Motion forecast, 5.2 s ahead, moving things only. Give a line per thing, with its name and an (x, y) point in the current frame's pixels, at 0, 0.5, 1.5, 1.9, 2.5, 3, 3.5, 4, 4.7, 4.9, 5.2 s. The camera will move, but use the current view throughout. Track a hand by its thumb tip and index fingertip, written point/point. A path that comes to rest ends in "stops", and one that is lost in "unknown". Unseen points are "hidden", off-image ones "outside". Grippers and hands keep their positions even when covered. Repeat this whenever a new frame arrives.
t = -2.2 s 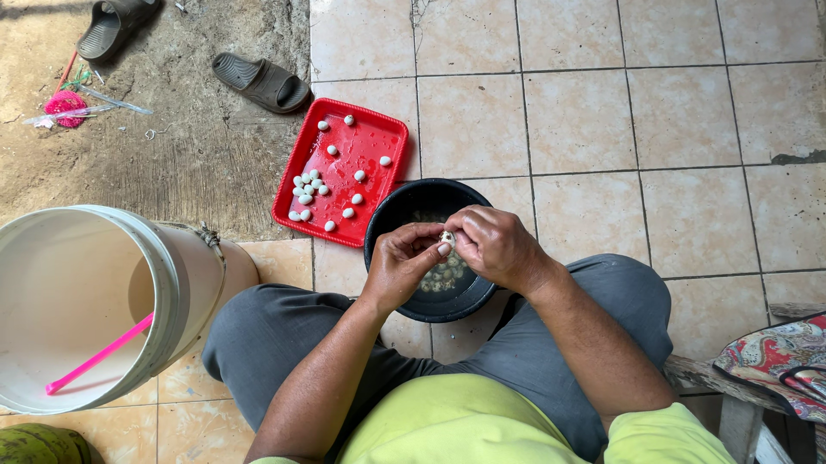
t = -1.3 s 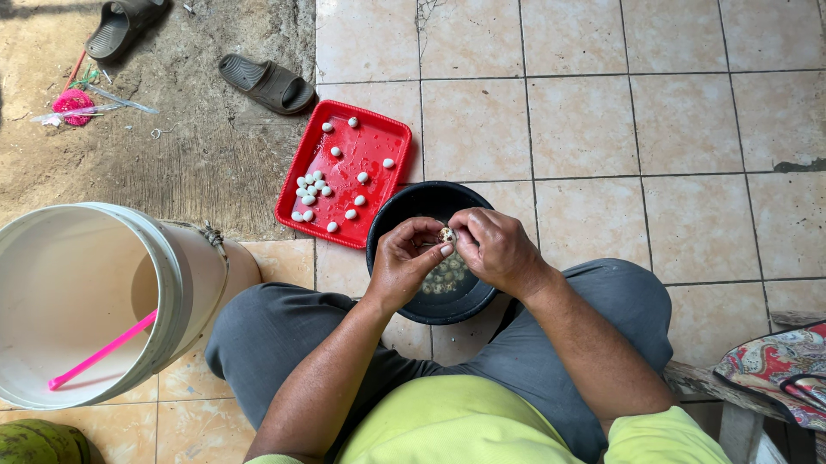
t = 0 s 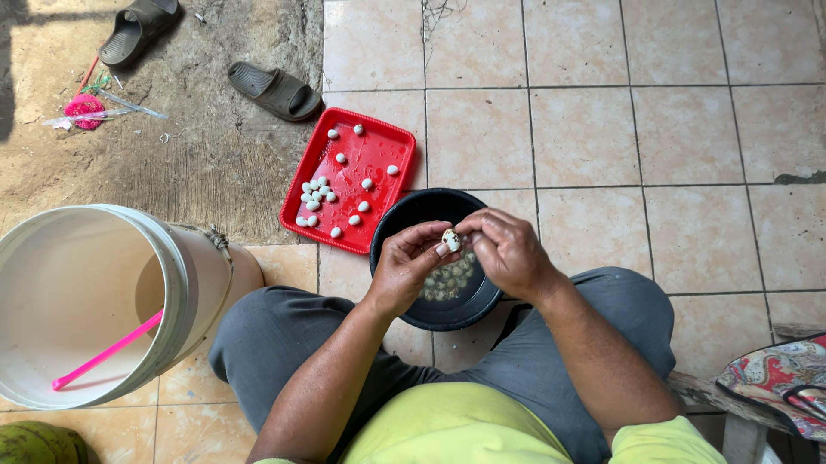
left hand: (444, 246)/(450, 229) (455, 258)/(452, 240) (446, 248)/(449, 223) (448, 252)/(453, 229) (449, 251)/(451, 236) (450, 248)/(450, 235) (444, 246)/(451, 232) (448, 247)/(450, 223) (454, 258)/(452, 229) stops
right hand: (474, 231)/(461, 227) (464, 244)/(459, 233) (486, 229)/(471, 228) (461, 249)/(460, 239) (460, 242)/(456, 231) (460, 243)/(453, 229) (467, 235)/(463, 225) (467, 231)/(464, 222) (455, 243)/(456, 235) (458, 245)/(454, 230) (462, 246)/(454, 229)

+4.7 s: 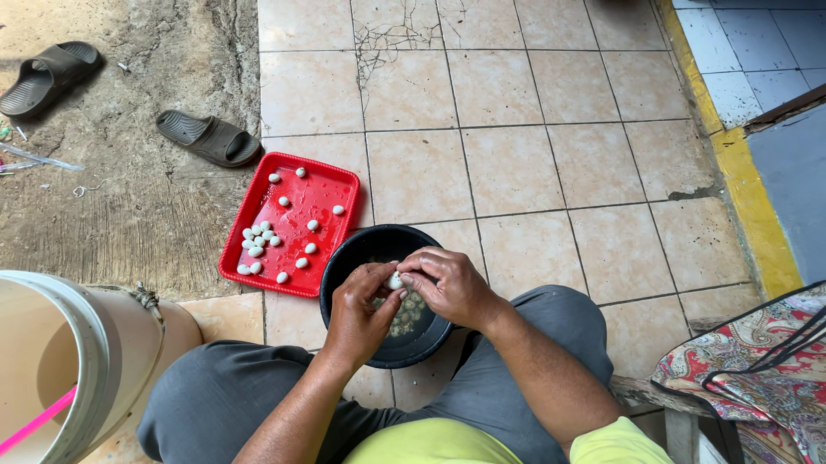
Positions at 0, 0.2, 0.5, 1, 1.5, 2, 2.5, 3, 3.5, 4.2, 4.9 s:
white quail egg with dark-speckled shell: (395, 280) (395, 280) (397, 281) (398, 283) (396, 284) (399, 283) (385, 265) (389, 268) stops
left hand: (402, 292)/(398, 265) (403, 291)/(397, 265) (405, 292)/(397, 268) (403, 295)/(401, 269) (402, 294)/(399, 270) (405, 295)/(399, 270) (380, 277)/(384, 251) (383, 275)/(385, 258) (391, 278)/(388, 264) (384, 274)/(388, 259) (399, 283)/(392, 254)
right hand: (402, 277)/(402, 270) (405, 279)/(400, 265) (409, 279)/(400, 264) (408, 276)/(405, 265) (407, 281)/(402, 269) (410, 274)/(409, 269) (426, 255)/(417, 251) (395, 286)/(396, 264) (405, 273)/(403, 262) (414, 268)/(410, 259) (427, 257)/(414, 255)

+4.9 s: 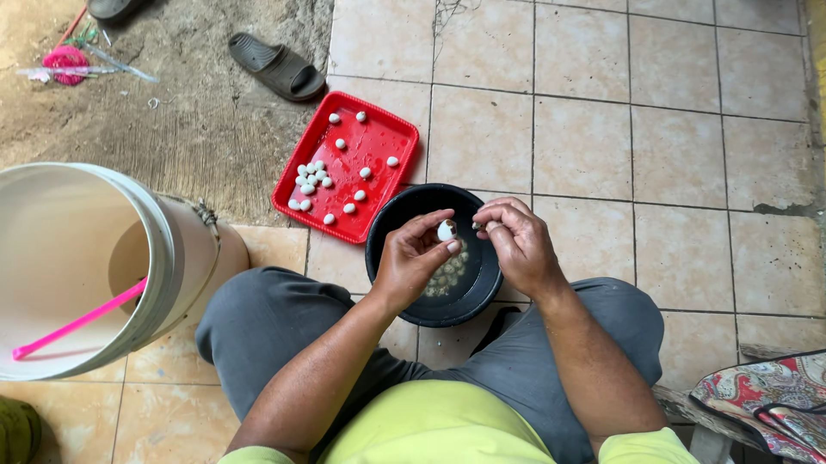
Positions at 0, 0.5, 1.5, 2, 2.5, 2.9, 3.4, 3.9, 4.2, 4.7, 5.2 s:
white quail egg with dark-speckled shell: (447, 231) (448, 241) (451, 242) (453, 246) (454, 239) (454, 237) (453, 236) (436, 234) hidden hidden hidden
left hand: (455, 244)/(453, 214) (455, 252)/(454, 223) (456, 255)/(457, 222) (456, 256)/(456, 228) (452, 243)/(464, 224) (450, 239)/(456, 226) (442, 229)/(461, 222) (441, 238)/(428, 208) (434, 244)/(428, 221) (433, 264)/(433, 253) (441, 239)/(444, 229)
right hand: (491, 223)/(478, 219) (461, 241)/(462, 228) (467, 244)/(464, 234) (464, 244)/(463, 231) (482, 233)/(476, 223) (466, 241)/(467, 227) (487, 221)/(482, 215) (433, 214)/(421, 220) (418, 234)/(417, 229) (454, 243)/(444, 235) (448, 238)/(440, 217)

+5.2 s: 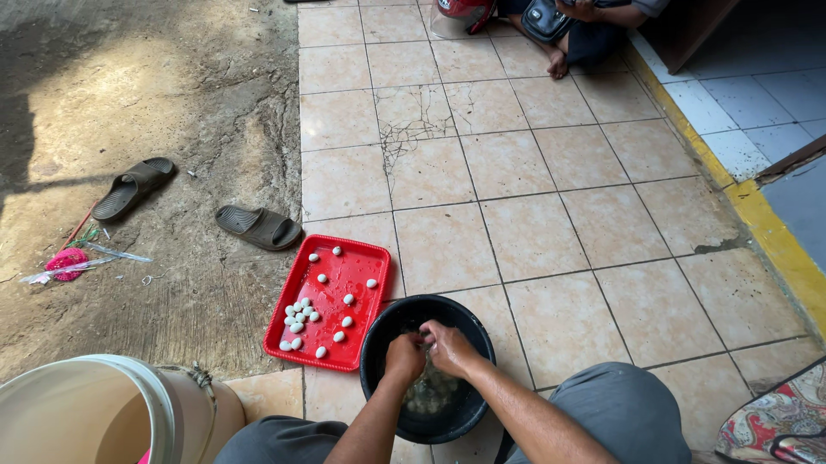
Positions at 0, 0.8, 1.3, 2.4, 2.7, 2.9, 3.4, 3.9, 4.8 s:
white quail egg with dark-speckled shell: hidden hidden hidden (378, 339) (355, 298) (315, 313) (302, 323) stops
brown speckled quail egg: hidden hidden hidden hidden (422, 393) (423, 405) (409, 412) hidden hidden
left hand: (425, 347)/(426, 337) (418, 371)/(420, 369) (419, 369)/(422, 364) (412, 348)/(413, 330) (368, 282)/(364, 277) (321, 295)/(307, 298) (399, 278)/(390, 267) (437, 376)/(435, 358) (439, 371)/(437, 358)
right hand: (431, 345)/(420, 327) (433, 357)/(429, 347) (422, 354)/(418, 340) (425, 382)/(419, 368) (412, 392)/(410, 385) (412, 415)/(408, 401) (396, 414)/(389, 405) (396, 393)/(398, 381) (387, 406)/(381, 377)

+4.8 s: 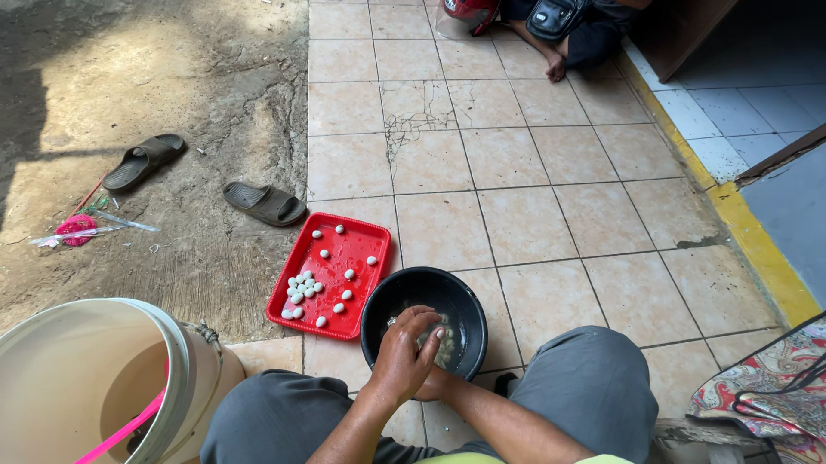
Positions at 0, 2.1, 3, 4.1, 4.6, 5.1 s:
left hand: (438, 331)/(436, 320) (399, 313)/(399, 299) (423, 310)/(419, 298) (416, 315)/(413, 302) (412, 308)/(413, 294) (426, 321)/(420, 311)
right hand: (384, 373)/(379, 347) (287, 362)/(275, 336) (433, 305)/(430, 302) (429, 309)/(423, 306) (426, 308)/(419, 300) (434, 314)/(430, 305)

